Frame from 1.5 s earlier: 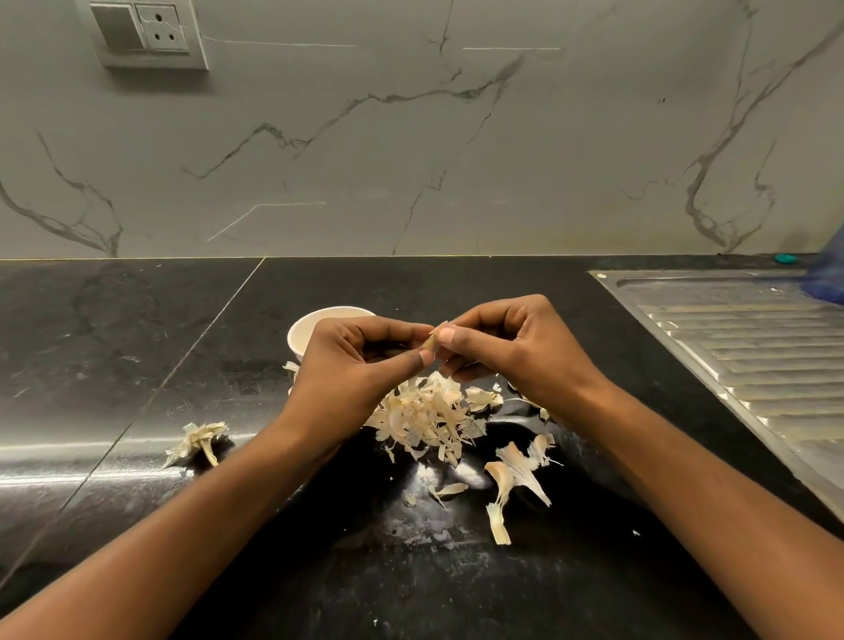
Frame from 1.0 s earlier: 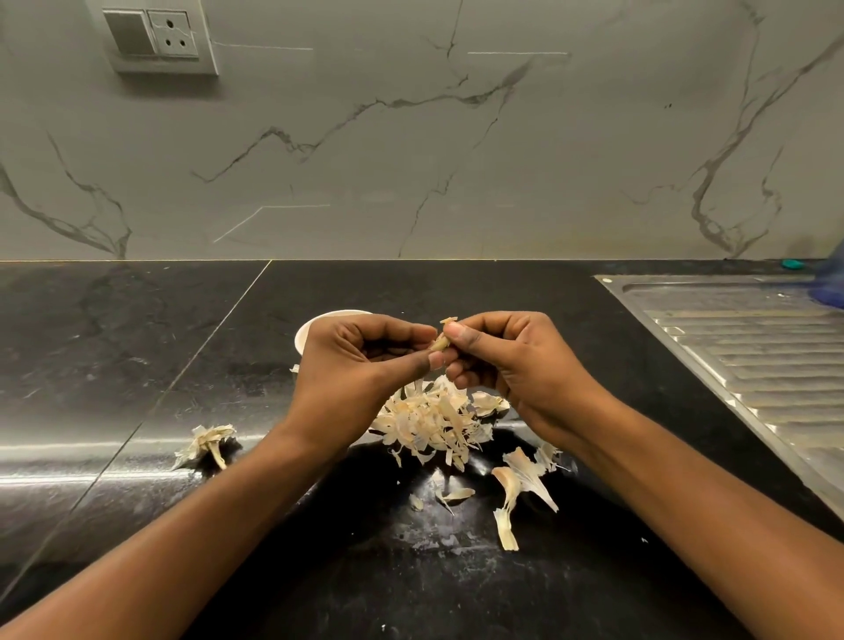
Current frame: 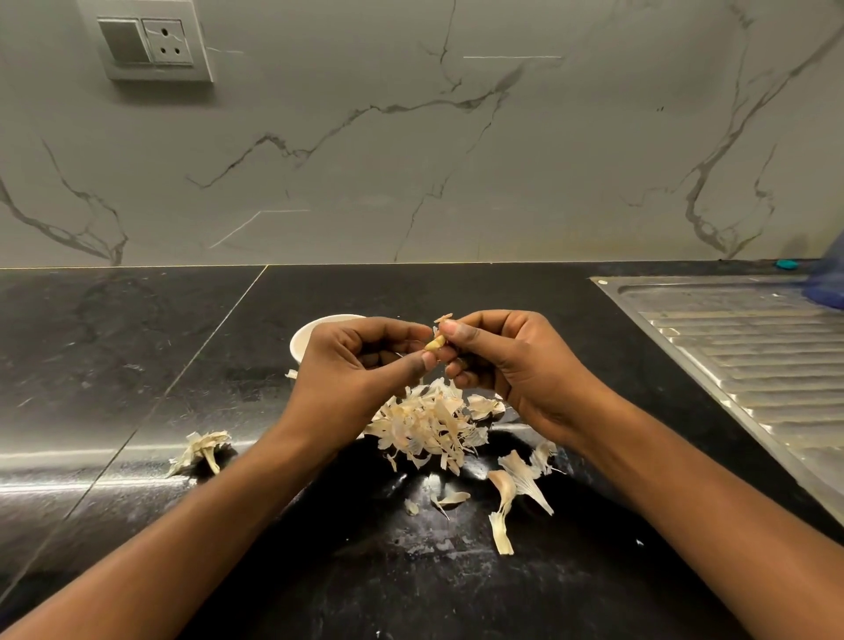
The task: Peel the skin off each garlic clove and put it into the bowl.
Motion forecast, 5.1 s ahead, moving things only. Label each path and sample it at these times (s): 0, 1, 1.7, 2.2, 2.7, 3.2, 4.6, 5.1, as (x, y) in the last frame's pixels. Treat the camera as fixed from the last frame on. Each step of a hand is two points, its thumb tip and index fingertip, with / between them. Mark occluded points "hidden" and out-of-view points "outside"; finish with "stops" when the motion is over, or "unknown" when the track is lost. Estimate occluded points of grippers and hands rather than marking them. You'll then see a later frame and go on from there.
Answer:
left hand: (427, 358)/(426, 337) (415, 345)/(421, 330) (396, 332)/(405, 315) (408, 343)/(415, 325) (411, 344)/(431, 334) (422, 351)/(424, 330) (418, 358)/(424, 342) (425, 360)/(430, 351)
right hand: (452, 330)/(438, 339) (451, 328)/(439, 345) (453, 335)/(445, 344) (451, 340)/(441, 345) (457, 337)/(441, 340) (455, 335)/(441, 342) (449, 348)/(442, 341) (451, 359)/(446, 363)

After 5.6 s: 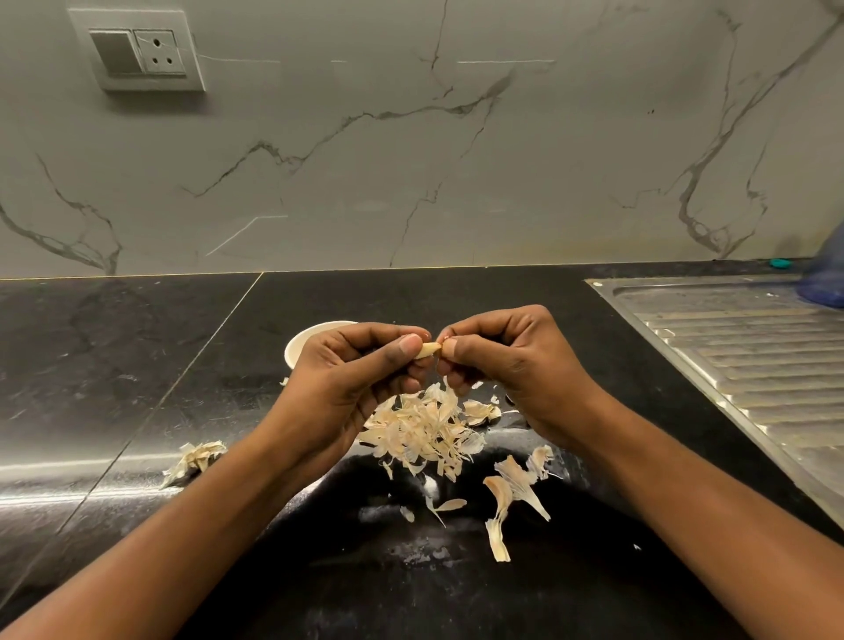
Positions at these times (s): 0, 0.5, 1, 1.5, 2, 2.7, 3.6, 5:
left hand: (406, 352)/(421, 339) (398, 342)/(413, 329) (412, 360)/(418, 354) (419, 376)/(421, 363) (416, 369)/(415, 353) (417, 370)/(413, 348) (420, 371)/(420, 353) (401, 347)/(415, 350)
right hand: (454, 346)/(441, 349) (442, 357)/(437, 356) (440, 370)/(433, 368) (439, 370)/(437, 377) (439, 364)/(435, 368) (440, 357)/(431, 364) (438, 363)/(433, 360) (449, 356)/(445, 363)

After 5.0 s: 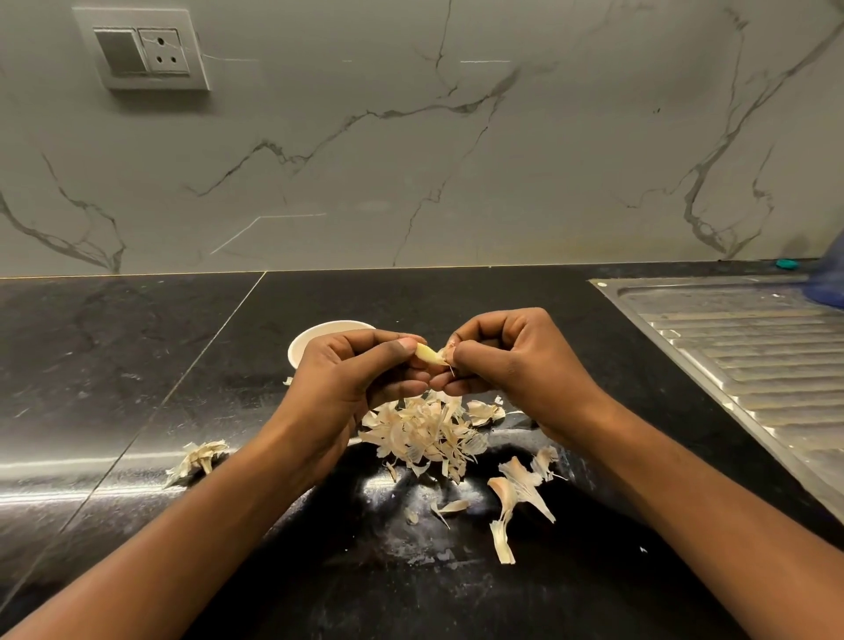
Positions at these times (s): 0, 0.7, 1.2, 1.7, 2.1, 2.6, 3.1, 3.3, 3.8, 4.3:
left hand: (406, 347)/(419, 350) (410, 360)/(412, 347) (420, 367)/(415, 352) (419, 363)/(425, 354) (416, 363)/(428, 351) (415, 364)/(418, 351) (422, 375)/(422, 359) (422, 378)/(423, 362) (428, 374)/(431, 355) (417, 363)/(427, 356)
right hand: (453, 356)/(449, 363) (470, 340)/(464, 349) (448, 358)/(443, 352) (454, 350)/(443, 356) (456, 345)/(444, 355) (442, 367)/(440, 363) (443, 371)/(443, 371) (444, 372)/(445, 372) (450, 368)/(446, 375) (461, 356)/(456, 367)

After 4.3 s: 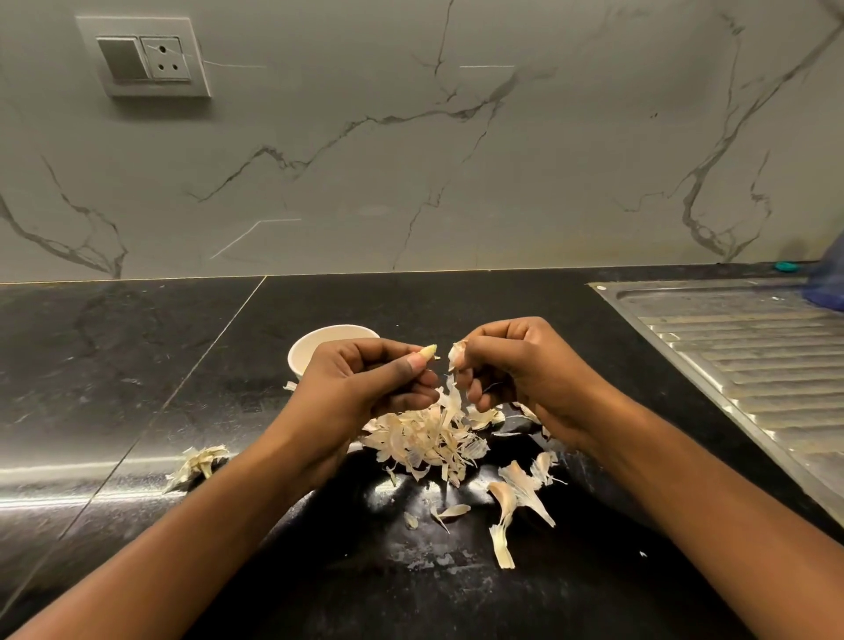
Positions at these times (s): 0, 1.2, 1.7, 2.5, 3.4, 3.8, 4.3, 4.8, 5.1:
garlic clove with pointed tip: (520, 399) (520, 399) (520, 399) (514, 398) (458, 371) (447, 374) stops
left hand: (416, 367)/(426, 360) (340, 335)/(339, 325) (457, 408)/(447, 425) (451, 400)/(446, 412) (447, 385)/(450, 354) (439, 379)/(444, 360) (439, 381)/(447, 366) (433, 379)/(442, 367) (433, 377)/(443, 367)
right hand: (460, 360)/(455, 371) (466, 368)/(460, 353) (524, 367)/(522, 367) (530, 401)/(525, 393) (481, 369)/(460, 368) (469, 367)/(461, 364) (463, 381)/(453, 381) (461, 378)/(454, 383) (462, 381)/(452, 377)

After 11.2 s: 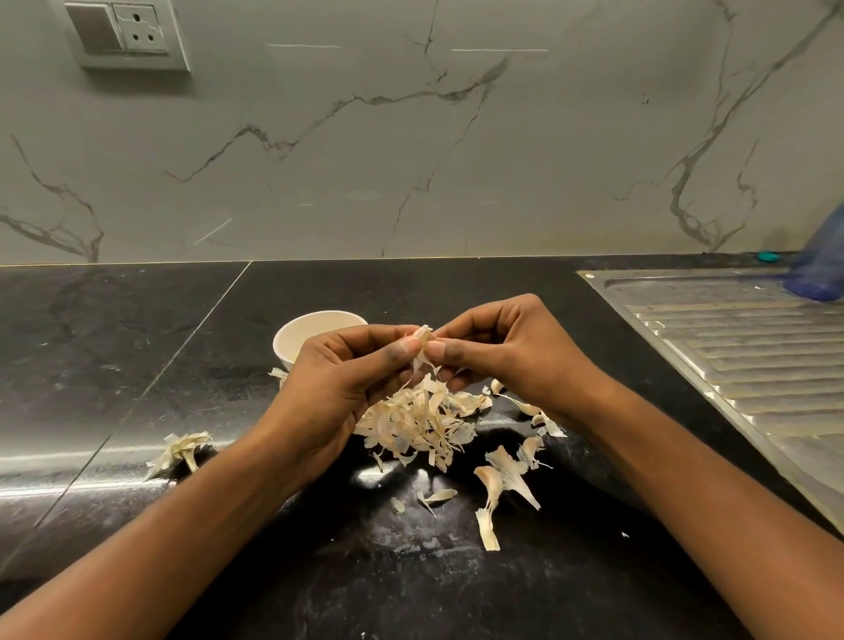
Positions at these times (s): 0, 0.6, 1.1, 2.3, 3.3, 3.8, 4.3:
left hand: (407, 349)/(421, 337) (405, 338)/(426, 328) (404, 343)/(423, 331) (413, 350)/(418, 330) (406, 348)/(411, 327) (408, 346)/(412, 329) (394, 334)/(406, 320)

